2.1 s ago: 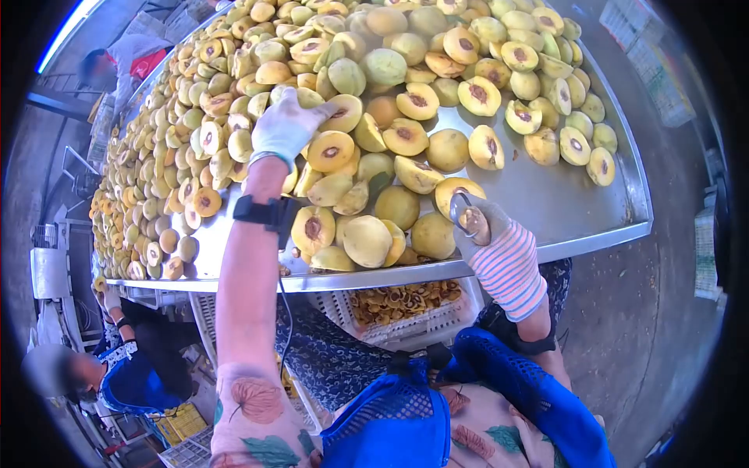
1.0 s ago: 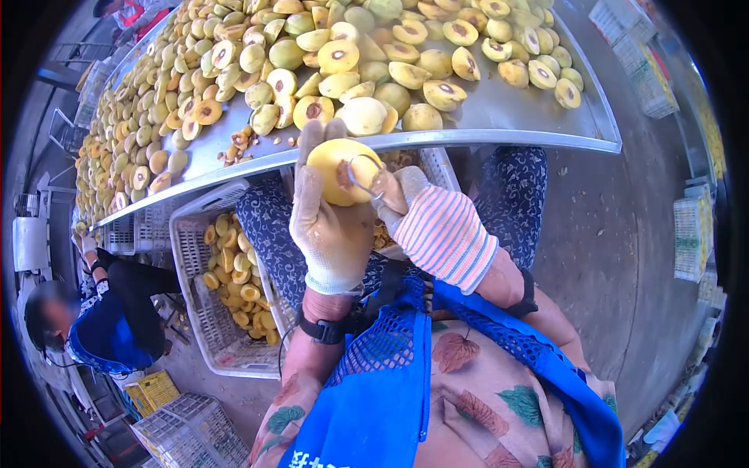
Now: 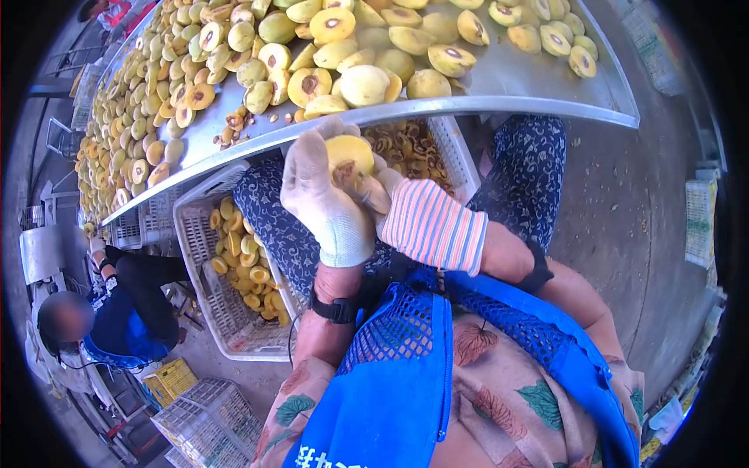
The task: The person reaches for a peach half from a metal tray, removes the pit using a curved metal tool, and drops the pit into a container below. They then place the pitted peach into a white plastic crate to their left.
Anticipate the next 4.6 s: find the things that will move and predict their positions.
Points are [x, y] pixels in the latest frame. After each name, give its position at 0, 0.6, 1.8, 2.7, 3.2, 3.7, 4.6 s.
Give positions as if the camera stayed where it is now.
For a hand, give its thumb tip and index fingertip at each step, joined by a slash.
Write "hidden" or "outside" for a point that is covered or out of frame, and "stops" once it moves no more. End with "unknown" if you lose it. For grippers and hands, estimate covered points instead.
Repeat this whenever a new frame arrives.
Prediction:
curved metal pitting tool: [366, 187] [356, 207] [346, 171] [346, 184] [375, 209] [383, 176] [366, 144]
yellow peach half: [346, 161] [334, 178] hidden hidden hidden hidden hidden
greenish-yellow peach half: [259, 96] [259, 96] [257, 150] [326, 169] [369, 172] [240, 230] hidden
yellow peach half: [309, 87] [309, 87] [309, 87] [309, 87] [309, 87] [309, 87] [271, 89]
left hand: [293, 139]/[333, 127] [273, 158]/[336, 146] [217, 144]/[261, 121] [297, 149]/[320, 137] [344, 159]/[347, 157] [200, 226]/[221, 211] [248, 93]/[275, 71]
right hand: [382, 221]/[383, 205] [369, 263]/[372, 258] [349, 190]/[358, 174] [359, 204]/[365, 189] [361, 233]/[356, 224] [387, 199]/[387, 195] [362, 171]/[370, 151]

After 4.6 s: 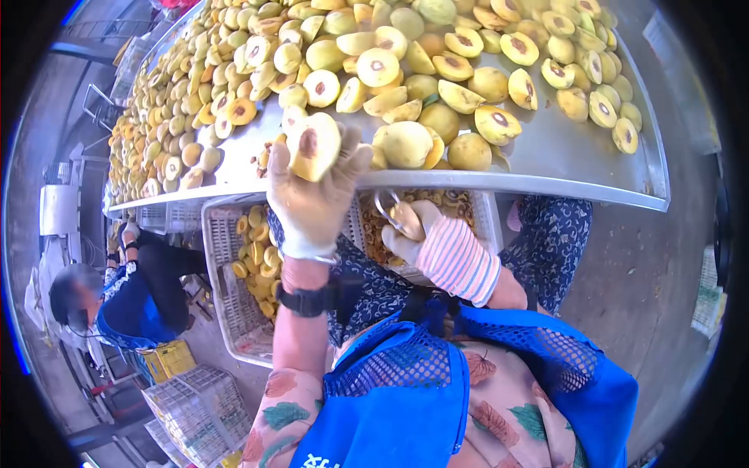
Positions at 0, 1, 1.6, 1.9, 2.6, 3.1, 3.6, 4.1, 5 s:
curved metal pitting tool: [398, 214] [361, 249] [374, 263] [371, 285] [365, 290] [408, 235] [397, 222] [347, 239] [365, 287]
yellow peach half: [312, 146] [345, 241] [361, 253] [364, 269] [332, 251] hidden hidden hidden hidden
blemished yellow peach half: [294, 119] [294, 119] [294, 119] [294, 119] [294, 119] [294, 119] [290, 129] [318, 239] [351, 251]
left hand: [289, 146]/[318, 124] [311, 227]/[322, 211] [325, 241]/[339, 219] [325, 256]/[345, 226] [278, 233]/[330, 216] [261, 171]/[242, 161] [286, 140]/[298, 108] [287, 240]/[305, 206] [295, 236]/[341, 219]
right hand: [390, 241]/[401, 220] [373, 273]/[381, 260] [383, 284]/[387, 278] [374, 320]/[375, 309] [366, 323]/[371, 324] [422, 251]/[417, 244] [393, 254]/[397, 234] [354, 263]/[374, 249] [372, 327]/[386, 326]

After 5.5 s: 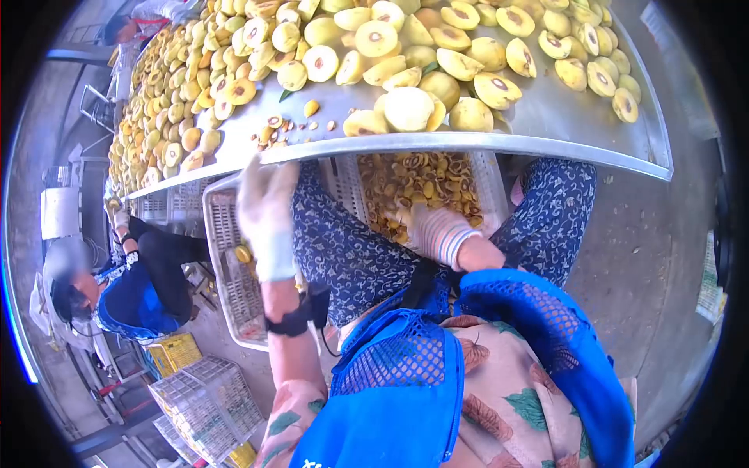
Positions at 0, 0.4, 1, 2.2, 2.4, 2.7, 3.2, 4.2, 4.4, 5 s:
curved metal pitting tool: [404, 215] [416, 201] [364, 207] [377, 240] [371, 242] [434, 205] [417, 223] [345, 203] [357, 210] [355, 239]
yellow peach half: [364, 124] [335, 103] [333, 198] [359, 226] [351, 218] hidden hidden hidden hidden hidden
pale yellow peach half: [407, 109] [407, 109] [407, 109] [407, 109] [407, 109] [407, 109] [419, 98] [316, 198] [335, 190] [338, 215]
left hand: [293, 169]/[265, 153] [329, 86]/[344, 91] [283, 199]/[304, 150] [317, 195]/[362, 208] [288, 192]/[336, 192] [228, 228]/[227, 219] [430, 105]/[405, 82] [263, 195]/[300, 161] [283, 179]/[315, 157] [290, 205]/[325, 180]
right hand: [423, 240]/[425, 230] [419, 222]/[416, 212] [368, 230]/[393, 214] [384, 275]/[382, 270] [386, 289]/[376, 281] [436, 217]/[438, 209] [433, 235]/[433, 228] [355, 226]/[366, 210] [362, 233]/[372, 218] [367, 272]/[370, 268]

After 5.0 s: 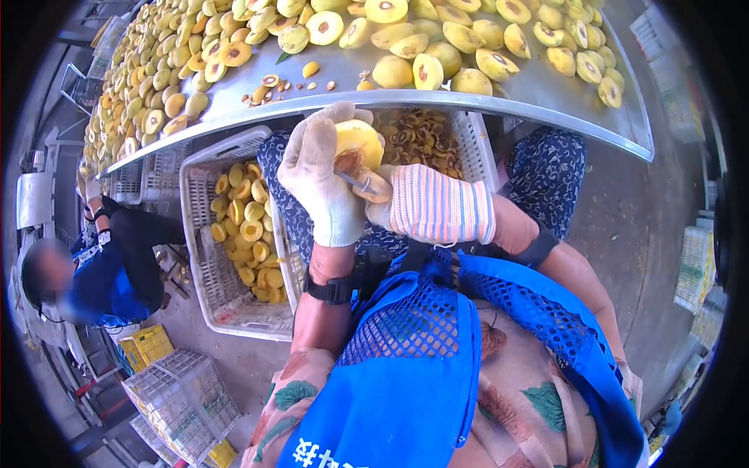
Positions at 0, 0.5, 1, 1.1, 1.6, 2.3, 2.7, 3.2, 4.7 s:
curved metal pitting tool: [365, 184] [426, 162] [413, 198] [403, 183] [405, 138] [365, 150] [371, 162] [375, 191] [420, 198]
pale yellow peach half: [356, 149] [246, 180] hidden hidden hidden hidden hidden hidden hidden
orange-yellow peach half: [392, 73] [392, 73] [392, 73] [386, 69] [331, 105] [332, 142] [348, 148] [359, 167] hidden
left hand: [315, 122]/[345, 112] [213, 167]/[231, 154] [402, 75]/[380, 61] [399, 69]/[381, 54] [296, 87]/[333, 69] [287, 124]/[326, 103] [313, 113]/[353, 106] [337, 138]/[362, 133] [414, 84]/[387, 55]
right hand: [377, 220]/[381, 216] [408, 179]/[420, 177] [422, 206]/[425, 205] [421, 198]/[424, 198] [404, 162]/[414, 158] [379, 164]/[398, 154] [386, 169]/[393, 163] [390, 206]/[396, 201] [431, 212]/[428, 208]

